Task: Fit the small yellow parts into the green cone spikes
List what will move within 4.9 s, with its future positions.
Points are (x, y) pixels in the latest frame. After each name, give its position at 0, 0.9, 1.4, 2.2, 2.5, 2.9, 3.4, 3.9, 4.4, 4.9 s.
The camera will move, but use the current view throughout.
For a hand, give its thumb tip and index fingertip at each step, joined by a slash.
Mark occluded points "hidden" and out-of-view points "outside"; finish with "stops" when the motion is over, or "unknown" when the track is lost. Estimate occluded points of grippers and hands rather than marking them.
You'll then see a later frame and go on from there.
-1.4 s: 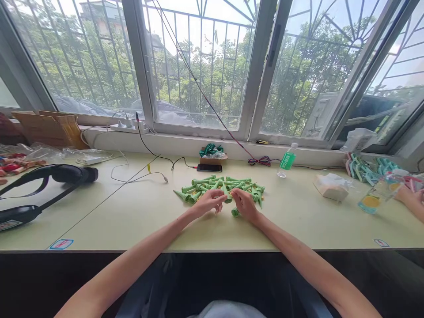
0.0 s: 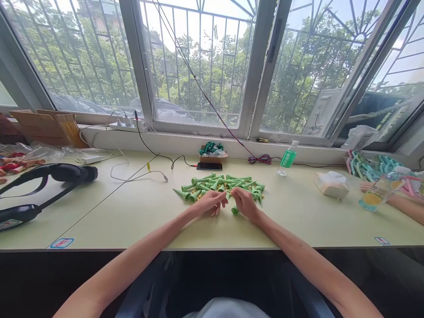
left hand: (227, 193)/(225, 206) (223, 184)/(225, 200) (225, 187)/(230, 207) (226, 188)/(224, 199) (225, 188)/(223, 212) (226, 190)/(227, 206) (230, 199)/(225, 192) (230, 194)/(224, 192) (226, 188)/(228, 207) (231, 198)/(225, 198)

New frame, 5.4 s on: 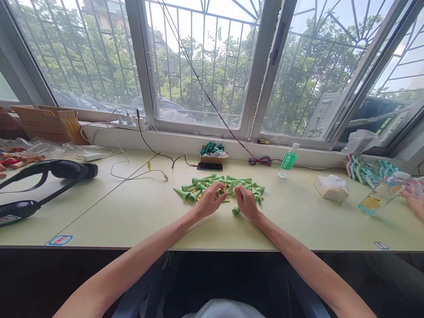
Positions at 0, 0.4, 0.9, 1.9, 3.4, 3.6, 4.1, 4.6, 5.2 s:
green cone spike: (231, 190) (228, 195) (227, 196) (227, 190) (228, 197) (228, 196) (228, 192) (227, 198) (226, 192)
left hand: (228, 193)/(226, 194) (227, 191)/(225, 211) (230, 199)/(223, 200) (231, 199)/(227, 203) (232, 201)/(224, 195) (232, 200)/(226, 194) (231, 197)/(226, 193) (227, 189)/(227, 210) (230, 200)/(227, 200)

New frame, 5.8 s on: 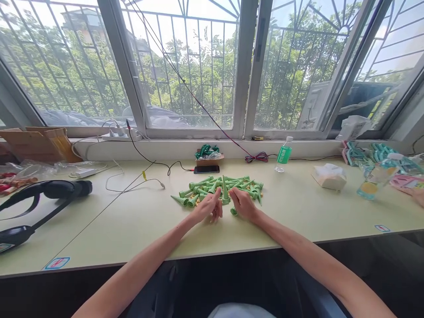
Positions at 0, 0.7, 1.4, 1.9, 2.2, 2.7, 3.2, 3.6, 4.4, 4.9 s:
left hand: (221, 189)/(221, 215) (220, 191)/(227, 213) (228, 201)/(224, 200) (228, 201)/(225, 192) (227, 199)/(225, 188) (226, 196)/(226, 188) (219, 187)/(224, 211) (218, 186)/(227, 213) (220, 188)/(225, 199) (220, 190)/(225, 198)
right hand: (231, 193)/(235, 200) (229, 197)/(232, 204) (230, 195)/(234, 202) (230, 194)/(234, 202) (230, 194)/(233, 201) (231, 193)/(233, 200) (229, 195)/(226, 199) (229, 196)/(225, 198) stops

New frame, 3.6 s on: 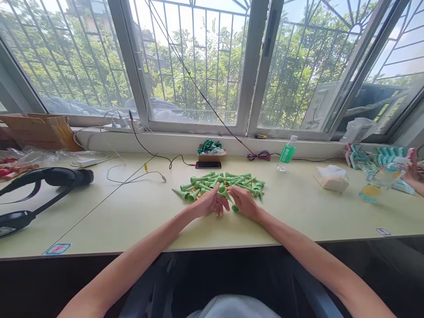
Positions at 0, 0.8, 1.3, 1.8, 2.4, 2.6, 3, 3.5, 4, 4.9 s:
left hand: (220, 181)/(228, 209) (222, 184)/(226, 194) (222, 185)/(226, 194) (223, 187)/(230, 199) (226, 190)/(228, 198) (226, 191)/(226, 197) (229, 194)/(226, 200) (230, 199)/(229, 196) (229, 194)/(228, 194) (227, 191)/(224, 197)
right hand: (230, 192)/(226, 194) (230, 193)/(226, 190) (230, 193)/(226, 191) (229, 192)/(228, 195) (230, 190)/(229, 194) (230, 190)/(229, 193) (231, 190)/(232, 196) (230, 190)/(236, 198) (232, 187)/(236, 196) (230, 191)/(232, 196)

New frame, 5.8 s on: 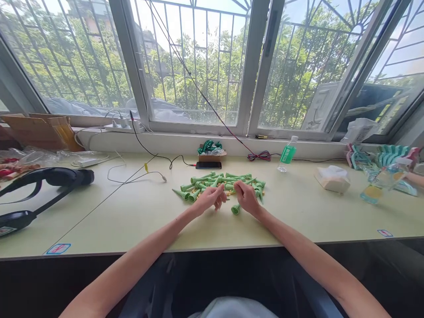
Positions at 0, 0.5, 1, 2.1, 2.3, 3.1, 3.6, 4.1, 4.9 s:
green cone spike: (229, 187) (228, 197) (225, 191) stops
left hand: (226, 185)/(225, 201) (230, 195)/(228, 204) stops
right hand: (235, 186)/(235, 192) (232, 189)/(234, 197) (231, 190)/(234, 198) (232, 191)/(235, 199) (232, 192)/(235, 199) (230, 192)/(231, 198) stops

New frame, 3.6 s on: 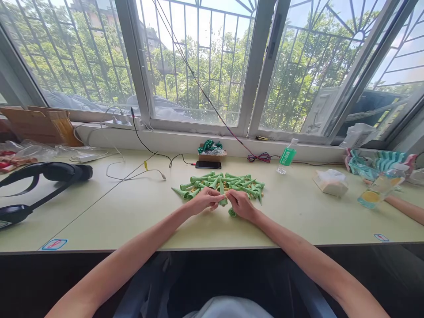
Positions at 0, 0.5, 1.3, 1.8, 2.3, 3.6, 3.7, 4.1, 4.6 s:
left hand: (226, 197)/(221, 206) (226, 198)/(226, 199) (228, 196)/(225, 203) (228, 197)/(223, 203) (227, 193)/(223, 197) (220, 187)/(220, 188) (219, 190)/(220, 192) (219, 193)/(221, 197) (219, 193)/(221, 197)
right hand: (228, 195)/(230, 203) (229, 193)/(233, 201) (229, 193)/(231, 201) (226, 198)/(230, 203) (230, 189)/(230, 193) (232, 187)/(232, 192) (231, 188)/(230, 192) (230, 193)/(226, 192) (231, 197)/(228, 196)

